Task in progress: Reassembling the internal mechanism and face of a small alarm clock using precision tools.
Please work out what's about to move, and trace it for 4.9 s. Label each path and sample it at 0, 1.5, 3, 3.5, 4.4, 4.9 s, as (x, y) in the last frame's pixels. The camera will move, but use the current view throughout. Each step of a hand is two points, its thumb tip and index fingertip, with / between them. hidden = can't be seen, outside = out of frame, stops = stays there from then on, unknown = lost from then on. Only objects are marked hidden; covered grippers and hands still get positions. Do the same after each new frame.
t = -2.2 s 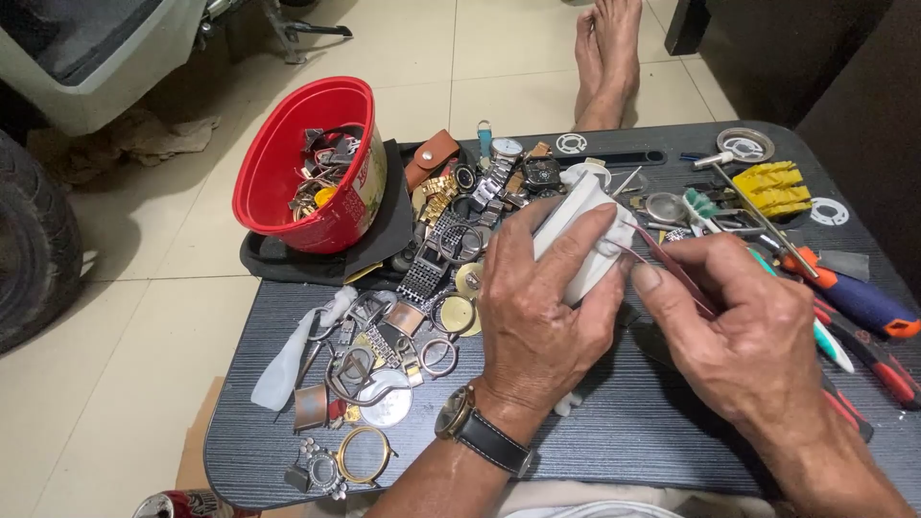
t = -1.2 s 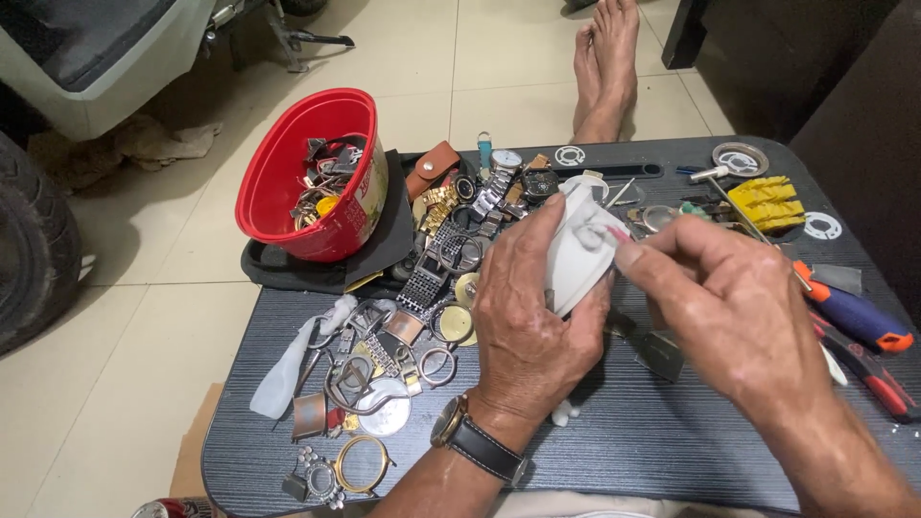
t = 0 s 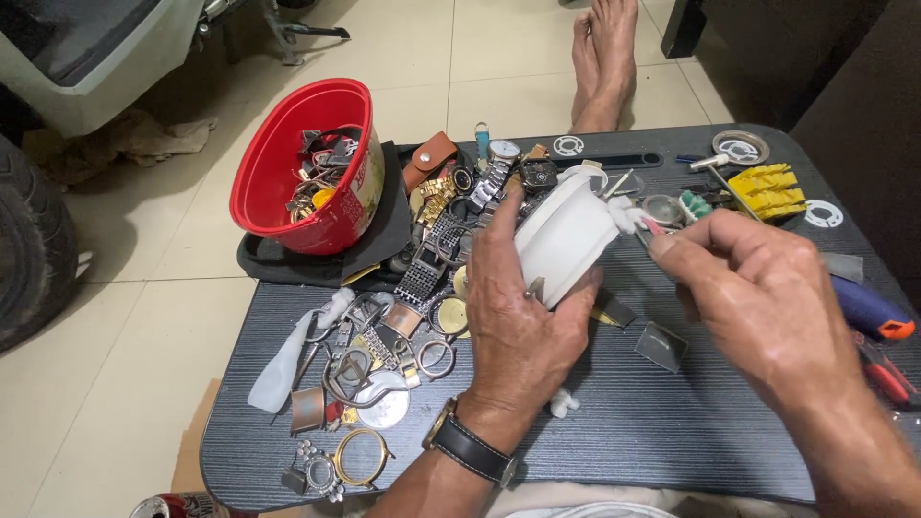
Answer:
white alarm clock: (566, 239) (578, 225) (581, 233) (575, 239) (563, 242) (553, 234)
pink-red metal tweezers: (651, 230) (671, 227) (678, 222) (657, 221) (658, 224) (643, 239)
white cotton wad: (626, 214) (651, 207) (660, 199) (637, 195) (635, 205) (630, 220)
left hand: (597, 273)/(517, 186) (618, 262)/(546, 209) (588, 251)/(522, 195) (527, 228)/(512, 204) (510, 220)/(504, 205) (490, 221)/(512, 211)
right hand: (666, 243)/(668, 283) (676, 247)/(668, 283) (685, 241)/(678, 276) (667, 236)/(666, 272) (669, 247)/(658, 279) (648, 262)/(643, 280)

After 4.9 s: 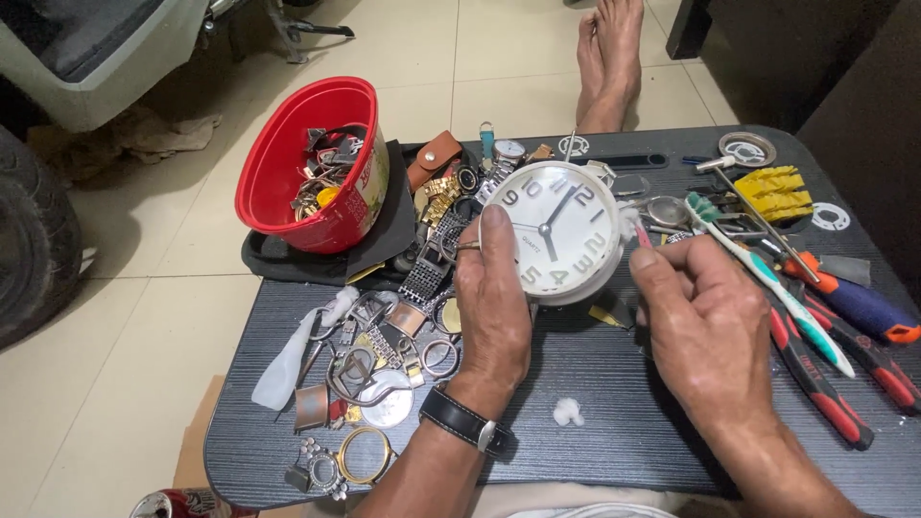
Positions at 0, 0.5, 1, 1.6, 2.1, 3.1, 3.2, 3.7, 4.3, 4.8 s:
white alarm clock: (551, 233) (565, 242) (545, 230) (558, 232) (575, 241) (575, 241) (575, 242) (574, 241) (574, 242) (567, 246)
pink-red metal tweezers: (642, 237) (651, 225) (623, 290) (640, 272) (624, 265) (621, 267) (622, 264) (607, 267) (650, 262) (576, 212)
white cotton wad: (629, 219) (628, 194) (607, 270) (625, 247) (605, 239) (594, 261) (594, 263) (587, 260) (625, 251) (556, 204)
left hand: (489, 220)/(511, 210) (499, 221)/(513, 213) (481, 217)/(510, 211) (526, 215)/(490, 213) (589, 231)/(493, 209) (577, 240)/(500, 209) (578, 240)/(501, 209) (575, 239)/(507, 211) (515, 228)/(510, 218) (525, 229)/(521, 223)
right hand: (646, 261)/(641, 278) (657, 240)/(653, 258) (630, 319)/(621, 335) (640, 300)/(639, 305) (624, 287)/(628, 289) (641, 285)/(640, 306) (644, 287)/(645, 295) (626, 290)/(632, 300) (658, 276)/(678, 315) (587, 216)/(600, 246)

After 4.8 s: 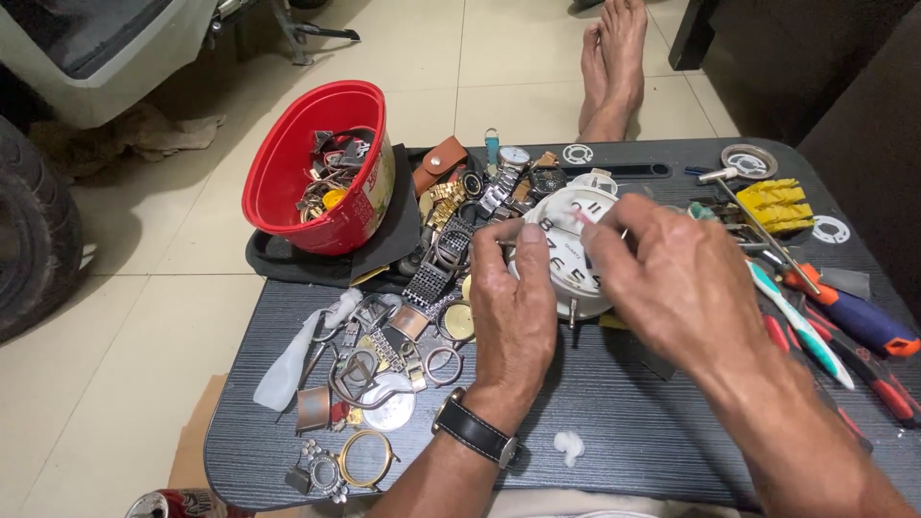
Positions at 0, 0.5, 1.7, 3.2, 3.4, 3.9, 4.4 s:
pink-red metal tweezers: (581, 219) (601, 258) (619, 220) (650, 224) (607, 214) (651, 275) (659, 233)
white cotton wad: (561, 210) (576, 245) (593, 206) (627, 213) (585, 201) (621, 262) (636, 221)
right hand: (593, 223)/(604, 252) (612, 266)/(625, 298) (640, 225)/(645, 236) (672, 238)/(677, 261) (628, 223)/(633, 236) (664, 289)/(683, 327) (683, 243)/(693, 272)

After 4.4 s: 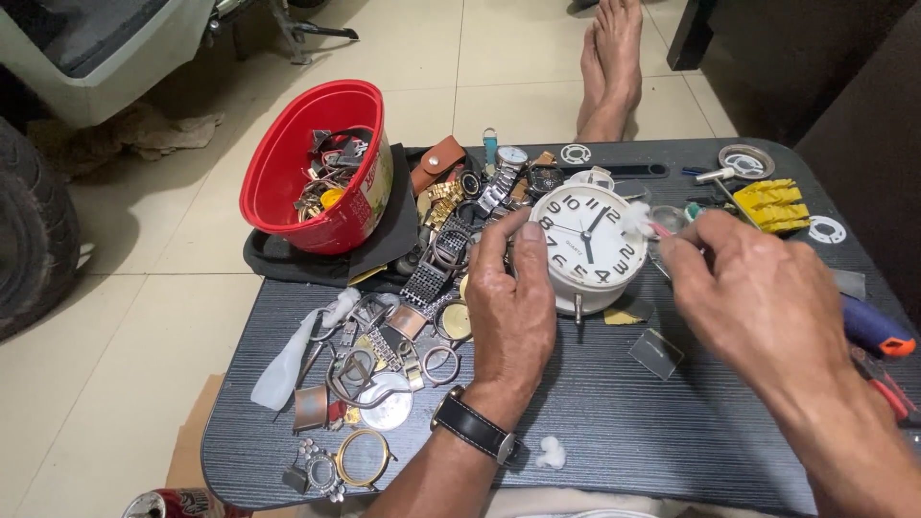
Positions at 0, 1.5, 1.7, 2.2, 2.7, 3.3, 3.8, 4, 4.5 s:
white alarm clock: (587, 243) (590, 244) (591, 245) (590, 246) (592, 246) (591, 245) (589, 249) (591, 250) (601, 265)
pink-red metal tweezers: (659, 232) (622, 285) (624, 287) (622, 233) (630, 206) (610, 265) (668, 291) (678, 270) (658, 272)
white cotton wad: (636, 219) (599, 266) (597, 268) (597, 220) (606, 193) (581, 248) (650, 268) (660, 250) (637, 252)
left hand: (533, 232)/(529, 214) (536, 231)/(533, 216) (537, 231)/(535, 216) (538, 231)/(536, 216) (543, 231)/(536, 219) (547, 229)/(531, 219) (534, 226)/(524, 225) (551, 232)/(533, 228) (585, 256)/(548, 228)
right hand: (684, 242)/(693, 271) (631, 299)/(654, 344) (645, 309)/(655, 331) (648, 246)/(655, 268) (653, 215)/(657, 223) (628, 285)/(625, 303) (672, 318)/(669, 335) (680, 292)/(676, 308) (662, 300)/(660, 311)

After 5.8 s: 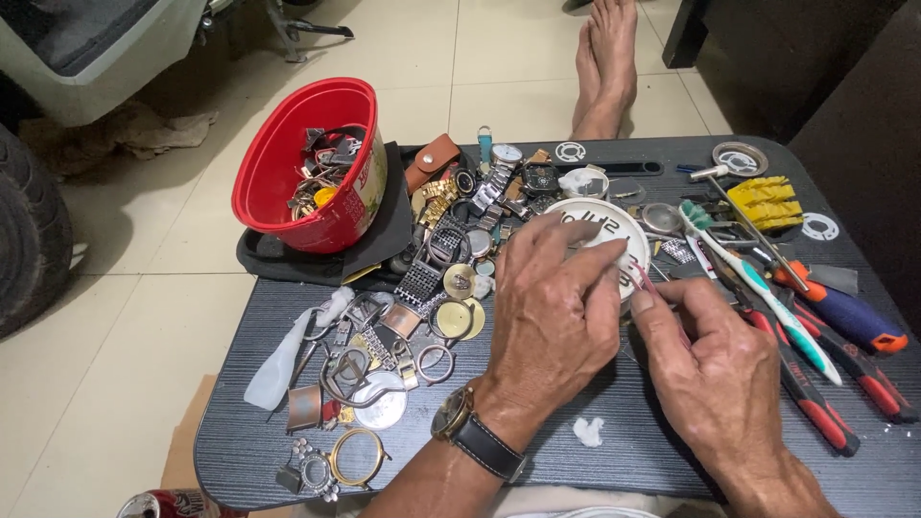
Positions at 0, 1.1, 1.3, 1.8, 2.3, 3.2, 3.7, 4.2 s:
pink-red metal tweezers: (645, 285) (650, 302) (650, 306) (633, 277) (636, 281) (630, 276) (632, 297) (608, 293)
white cotton wad: (622, 262) (588, 267) (587, 269) (608, 254) (617, 264) (610, 260) (609, 275) (588, 273)
left hand: (607, 276)/(623, 247) (601, 252)/(592, 205) (601, 253)/(592, 209) (578, 275)/(594, 190) (585, 262)/(601, 200) (589, 282)/(595, 209) (619, 318)/(539, 196) (618, 310)/(541, 199)
right hand: (647, 307)/(649, 304) (640, 316)/(663, 312) (633, 318)/(655, 311) (647, 299)/(657, 314) (647, 306)/(656, 316) (644, 295)/(661, 320) (648, 323)/(658, 325) (623, 314)/(631, 320)

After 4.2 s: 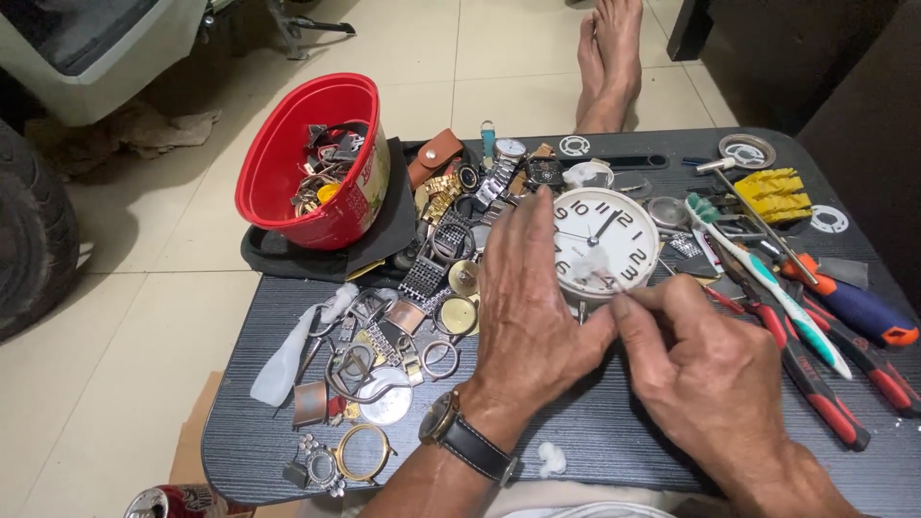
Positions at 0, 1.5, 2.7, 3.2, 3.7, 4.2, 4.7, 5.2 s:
white alarm clock: (599, 245) (620, 243) (602, 242) (586, 231) (577, 222) (572, 227) (574, 225) (596, 238)
pink-red metal tweezers: (612, 288) (698, 249) (655, 200) (650, 269) (631, 292) (642, 212) (651, 215) (629, 191)
white cotton wad: (591, 268) (675, 221) (629, 186) (636, 249) (627, 222) (617, 195) (622, 194) (597, 177)
left hand: (622, 304)/(544, 193) (662, 263)/(577, 185) (639, 268)/(554, 183) (618, 235)/(525, 169) (602, 215)/(514, 185) (606, 226)/(515, 183) (604, 228)/(514, 177) (634, 268)/(559, 168)
right hand: (626, 309)/(635, 315) (697, 277)/(712, 287) (678, 225)/(688, 245) (665, 305)/(671, 313) (641, 320)/(652, 321) (657, 234)/(671, 247) (664, 238)/(673, 244) (657, 202)/(674, 230)

